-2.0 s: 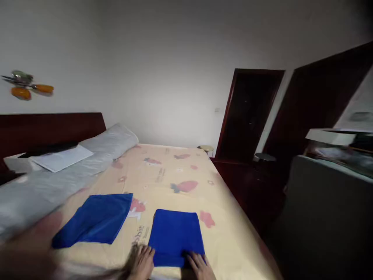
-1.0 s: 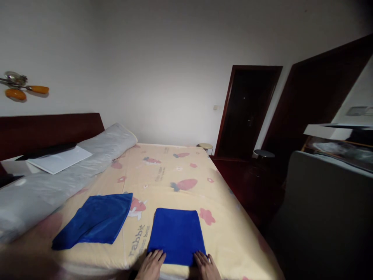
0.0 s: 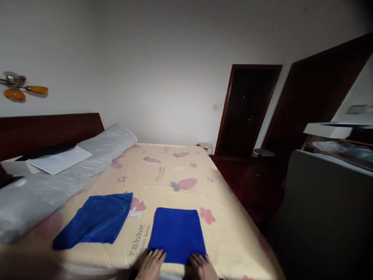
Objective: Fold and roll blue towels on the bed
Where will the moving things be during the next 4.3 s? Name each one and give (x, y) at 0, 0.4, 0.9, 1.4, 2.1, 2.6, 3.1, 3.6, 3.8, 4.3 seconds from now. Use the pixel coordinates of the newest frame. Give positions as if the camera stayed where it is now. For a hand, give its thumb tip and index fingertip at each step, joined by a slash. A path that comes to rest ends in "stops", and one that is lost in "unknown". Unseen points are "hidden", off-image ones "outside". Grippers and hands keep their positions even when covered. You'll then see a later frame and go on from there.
left hand: (154, 269)/(166, 254) (153, 266)/(163, 253) (150, 260)/(160, 252) (151, 261)/(160, 252) (151, 259)/(160, 252) (151, 267)/(161, 253) (151, 266)/(161, 253) (153, 259)/(160, 248) (149, 258)/(160, 248) (148, 258)/(161, 249)
right hand: (195, 275)/(188, 257) (203, 264)/(195, 258) (203, 263)/(196, 259) (202, 262)/(196, 260) (201, 262)/(197, 262) (201, 274)/(196, 264) (201, 274)/(196, 262) (205, 262)/(196, 251) (206, 261)/(196, 251) (204, 262)/(196, 255)

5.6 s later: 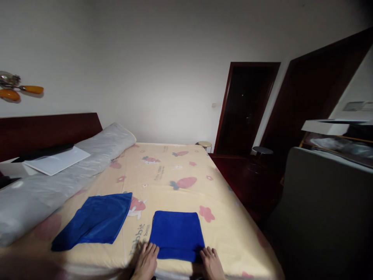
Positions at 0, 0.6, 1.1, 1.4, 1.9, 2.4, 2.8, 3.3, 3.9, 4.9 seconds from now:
blue towel: (176, 236) (176, 238) (177, 238) (176, 238) (176, 237) (176, 237) (176, 238) (176, 237) (177, 237) (175, 243)
left hand: (152, 257)/(159, 248) (151, 260)/(158, 247) (152, 260)/(159, 247) (154, 262)/(159, 248) (148, 258)/(159, 247) (148, 256)/(158, 247) (149, 261)/(158, 247) (147, 260)/(165, 244) (155, 274)/(172, 252) (150, 257)/(156, 245)
right hand: (205, 260)/(199, 257) (206, 262)/(199, 251) (208, 259)/(199, 251) (207, 261)/(199, 252) (206, 263)/(199, 252) (207, 259)/(199, 251) (207, 260)/(199, 251) (204, 263)/(190, 245) (195, 274)/(183, 255) (202, 257)/(200, 247)

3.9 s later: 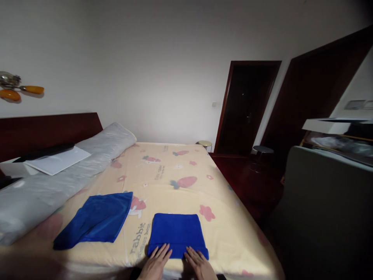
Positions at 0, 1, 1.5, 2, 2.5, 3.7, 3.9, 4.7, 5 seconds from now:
left hand: (156, 272)/(172, 251) (151, 255)/(156, 243) (150, 256)/(156, 243) (148, 254)/(157, 240) (160, 270)/(172, 254) (146, 252)/(157, 241) (146, 252)/(157, 241) (147, 250)/(156, 239) (149, 252)/(157, 242)
right hand: (195, 272)/(184, 253) (202, 255)/(200, 245) (206, 257)/(196, 247) (199, 270)/(188, 252) (197, 271)/(185, 251) (206, 256)/(197, 247) (204, 256)/(197, 251) (210, 253)/(199, 243) (209, 258)/(199, 245)

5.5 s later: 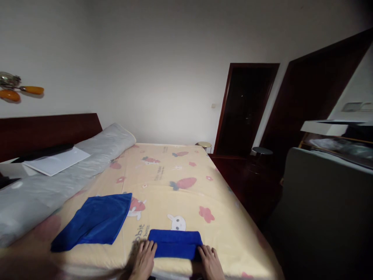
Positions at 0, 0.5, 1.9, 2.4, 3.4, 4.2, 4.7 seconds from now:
left hand: (147, 256)/(156, 244) (146, 256)/(155, 244) (148, 257)/(156, 244) (147, 258)/(155, 244) (144, 255)/(155, 243) (146, 248)/(151, 237) (153, 265)/(168, 249)
right hand: (207, 261)/(198, 247) (209, 259)/(198, 248) (208, 261)/(198, 248) (208, 260)/(198, 248) (209, 260)/(198, 246) (206, 252)/(202, 241) (199, 273)/(186, 250)

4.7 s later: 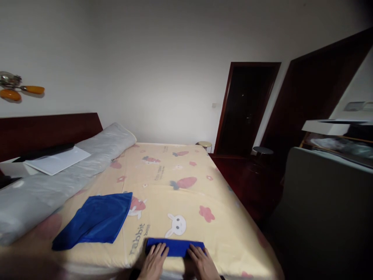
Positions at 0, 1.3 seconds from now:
left hand: (153, 264)/(169, 248) (148, 256)/(156, 240)
right hand: (199, 272)/(187, 249) (205, 265)/(198, 247)

